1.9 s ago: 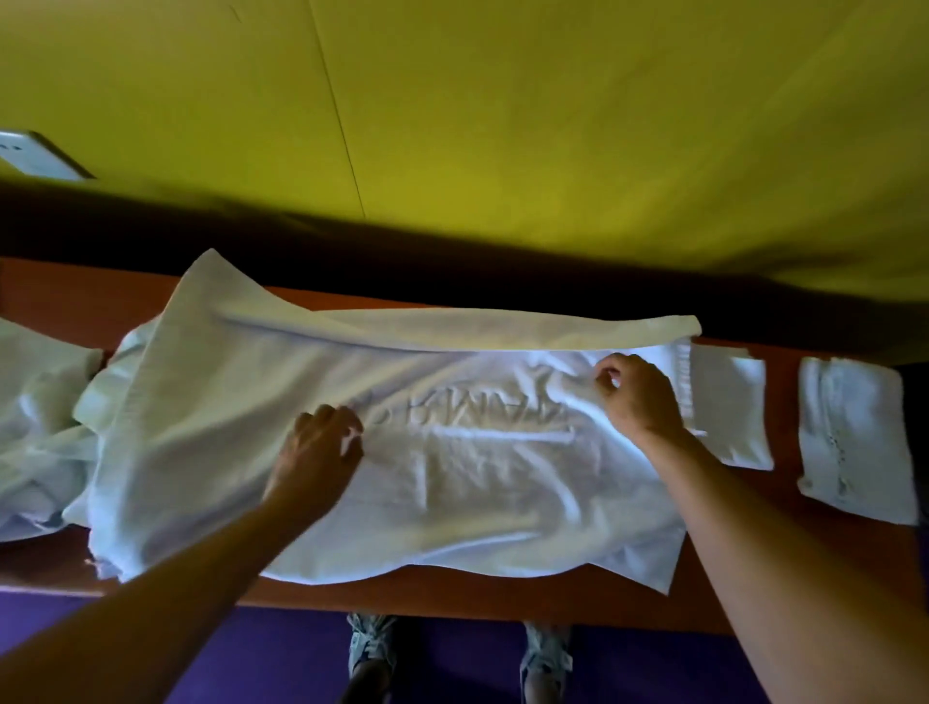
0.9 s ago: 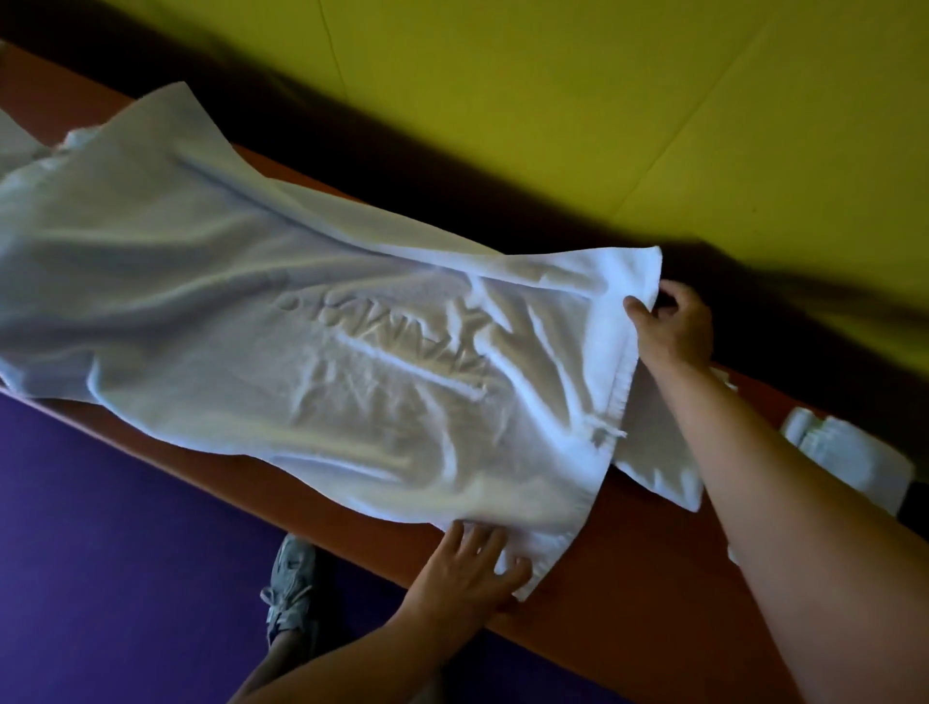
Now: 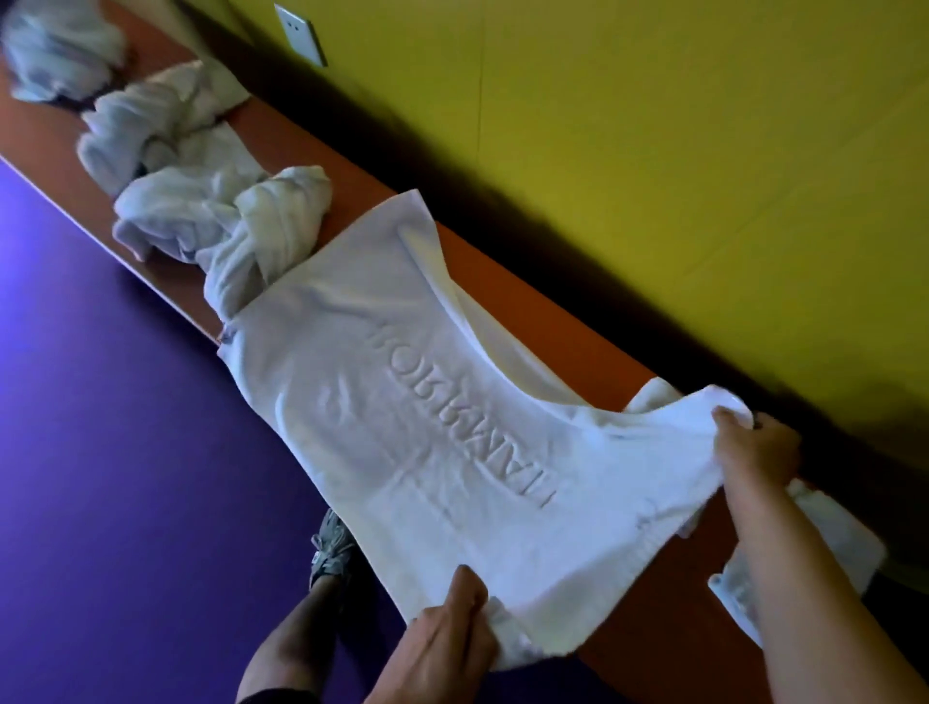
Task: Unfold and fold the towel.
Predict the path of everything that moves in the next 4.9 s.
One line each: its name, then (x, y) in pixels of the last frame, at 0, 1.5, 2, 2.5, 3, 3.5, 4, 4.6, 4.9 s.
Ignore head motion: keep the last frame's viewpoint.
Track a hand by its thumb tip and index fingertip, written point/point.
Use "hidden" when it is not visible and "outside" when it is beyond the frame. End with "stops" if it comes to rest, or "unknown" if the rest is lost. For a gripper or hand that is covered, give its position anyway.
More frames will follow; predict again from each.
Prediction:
white towel with embossed lettering: (457, 435) (361, 361) (390, 348) (390, 357) (361, 399) (356, 362) (381, 332) (410, 336) (406, 335)
left hand: (485, 597)/(476, 608) (199, 382)/(198, 397) (247, 375)/(243, 370) (245, 380)/(241, 392) (193, 436)/(198, 447) (208, 353)/(214, 352) (297, 236)/(295, 254) (357, 266)/(357, 243) (392, 396)/(407, 350)
right hand: (729, 405)/(733, 419) (394, 192)/(407, 196) (428, 428)/(437, 438) (388, 495)/(401, 512) (394, 554)/(410, 552) (446, 444)/(459, 449) (511, 331)/(506, 342) (515, 331)/(540, 338) (491, 347)/(508, 358)

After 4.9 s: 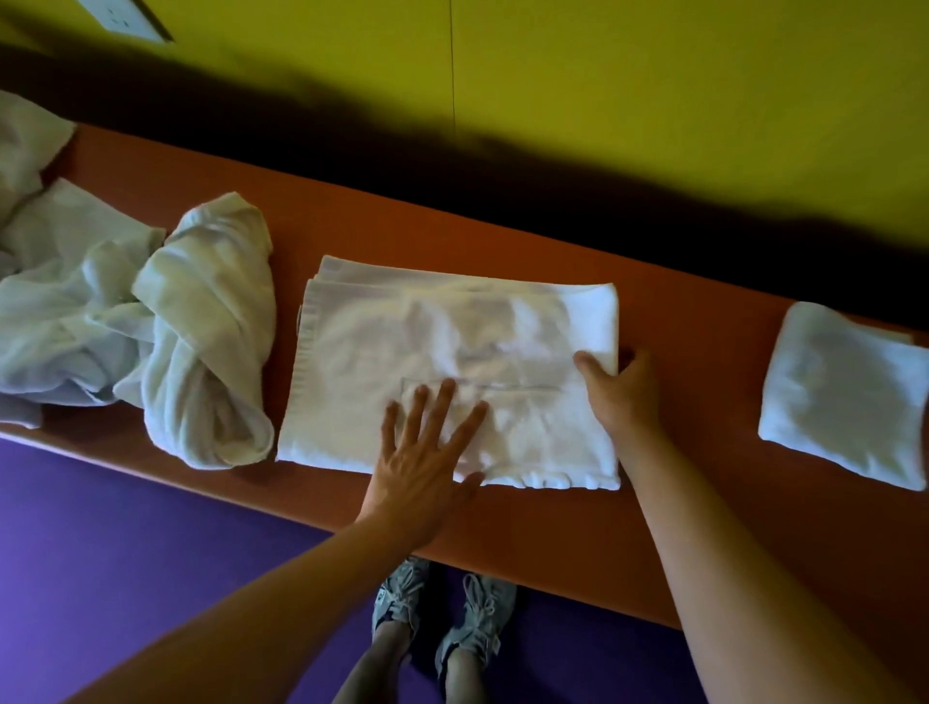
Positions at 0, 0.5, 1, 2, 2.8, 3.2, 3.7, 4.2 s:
white towel with embossed lettering: (457, 377) (522, 374) (506, 355) (463, 331) (467, 330) (457, 371) (482, 395) (492, 421)
left hand: (484, 471)/(477, 403) (508, 490)/(538, 421) (551, 486)/(539, 438) (406, 326)/(367, 342) (385, 326)/(376, 311) (382, 390)/(382, 340) (424, 383)/(441, 410) (444, 424)/(409, 433)
right hand: (580, 351)/(601, 354) (663, 422)/(663, 424) (618, 336)/(650, 325) (516, 329)/(553, 336) (486, 425)/(489, 352) (482, 461)/(497, 397) (526, 417)/(538, 377) (612, 450)/(607, 398)

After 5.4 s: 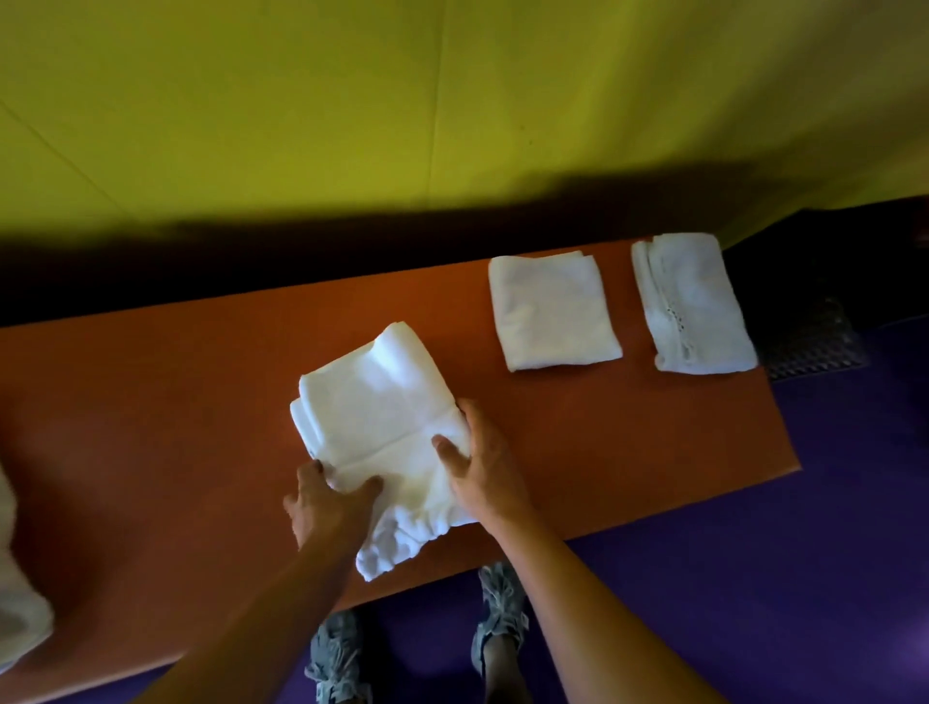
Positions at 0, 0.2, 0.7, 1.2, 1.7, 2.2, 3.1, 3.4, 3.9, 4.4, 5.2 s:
white towel with embossed lettering: (385, 443) (407, 404) (403, 370) (565, 330) (698, 301) (687, 305) (451, 315) (421, 331) (436, 374) stops
folded white towel with stitched border: (694, 305) (694, 305) (694, 305) (694, 305) (694, 305) (694, 305) (694, 305) (694, 305) (687, 307) (689, 315) (428, 316)
left hand: (381, 478)/(332, 465) (411, 424)/(358, 410) (420, 371)/(391, 367) (573, 338)/(565, 337) (721, 299)/(664, 261) (706, 316)/(650, 269) (451, 336)/(412, 275) (402, 358)/(360, 305) (696, 319)/(661, 290) (695, 313)/(660, 264) (422, 347)/(397, 301)
right hand: (433, 430)/(455, 401) (462, 393)/(480, 365) (467, 357)/(483, 329) (668, 307)/(666, 278) (773, 289)/(790, 267) (752, 301)/(773, 274) (525, 311)/(534, 262) (503, 320)/(503, 291) (735, 302)/(748, 294) (726, 303)/(726, 303) (468, 312)/(479, 278)

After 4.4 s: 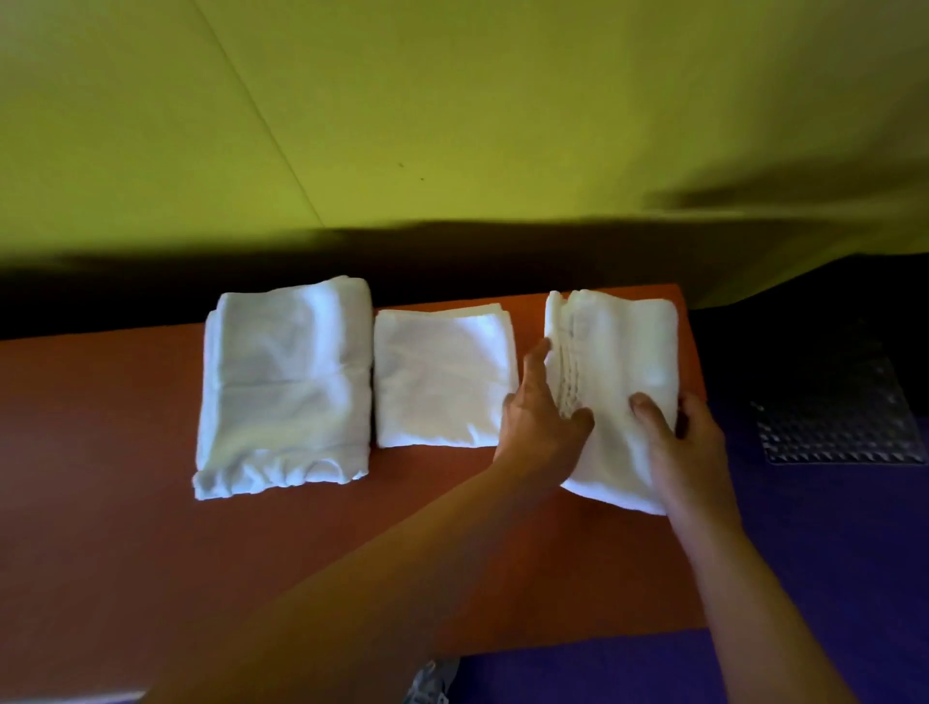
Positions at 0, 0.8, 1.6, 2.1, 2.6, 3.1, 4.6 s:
folded white towel with stitched border: (617, 395) (296, 367) (306, 355) stops
left hand: (588, 406)/(551, 337) (249, 415)/(229, 359) outside outside outside outside unknown
right hand: (636, 396)/(644, 392) (305, 380)/(336, 337) outside outside outside outside outside

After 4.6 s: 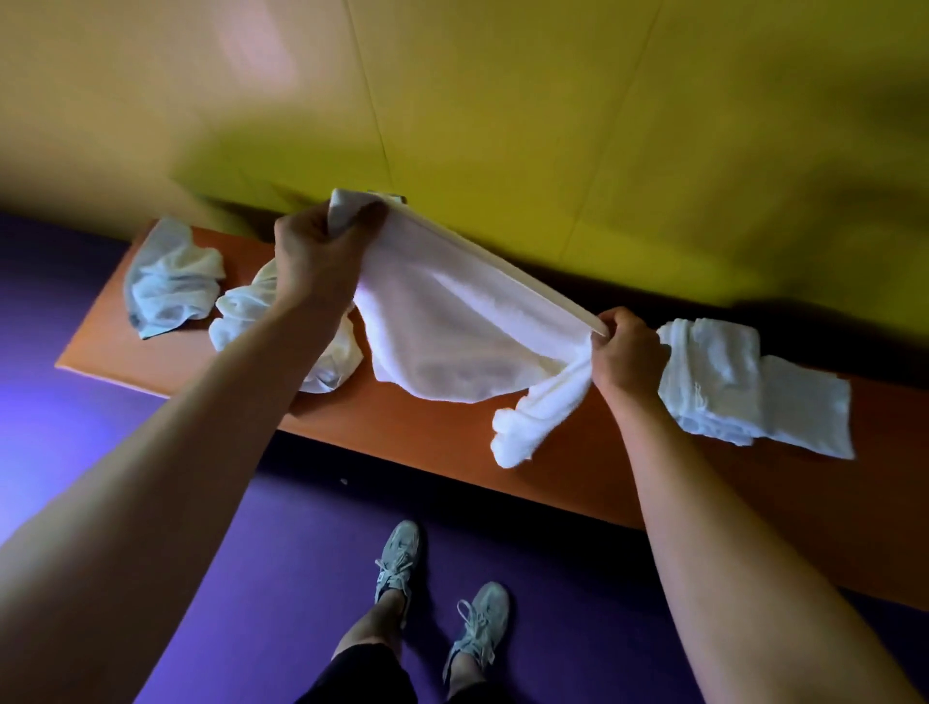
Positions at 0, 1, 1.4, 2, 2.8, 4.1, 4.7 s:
plain white hand towel: (464, 327) (459, 360) (456, 373) (449, 358) (457, 362) (571, 395) (484, 409)

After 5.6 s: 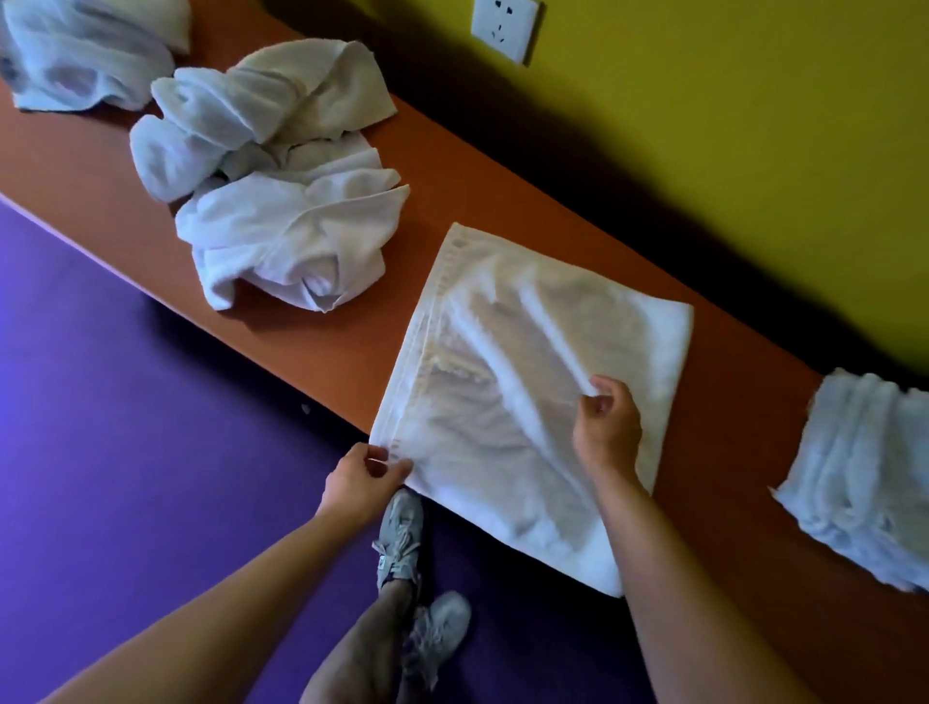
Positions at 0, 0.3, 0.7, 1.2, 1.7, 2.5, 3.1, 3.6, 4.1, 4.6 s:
plain white hand towel: (530, 399) (531, 407) (520, 410) (516, 444) (537, 444) (532, 388) (531, 387) (570, 412) (577, 436) (587, 483)
left hand: (407, 459)/(389, 462) (379, 458)/(374, 470) (379, 449)/(363, 448) (353, 484)/(350, 486) (355, 453)/(379, 453) (439, 314)/(420, 286) (488, 465)/(525, 428) (528, 520)/(534, 468) (496, 538)/(515, 516) (524, 482)/(533, 473)
right hand: (589, 400)/(589, 384) (623, 505)/(647, 510) (598, 531)/(609, 544) (617, 591)/(616, 587) (706, 532)/(689, 536) (660, 378)/(683, 367) (633, 421)/(658, 413) (593, 504)/(635, 499) (602, 552)/(636, 517) (641, 564)/(646, 557)

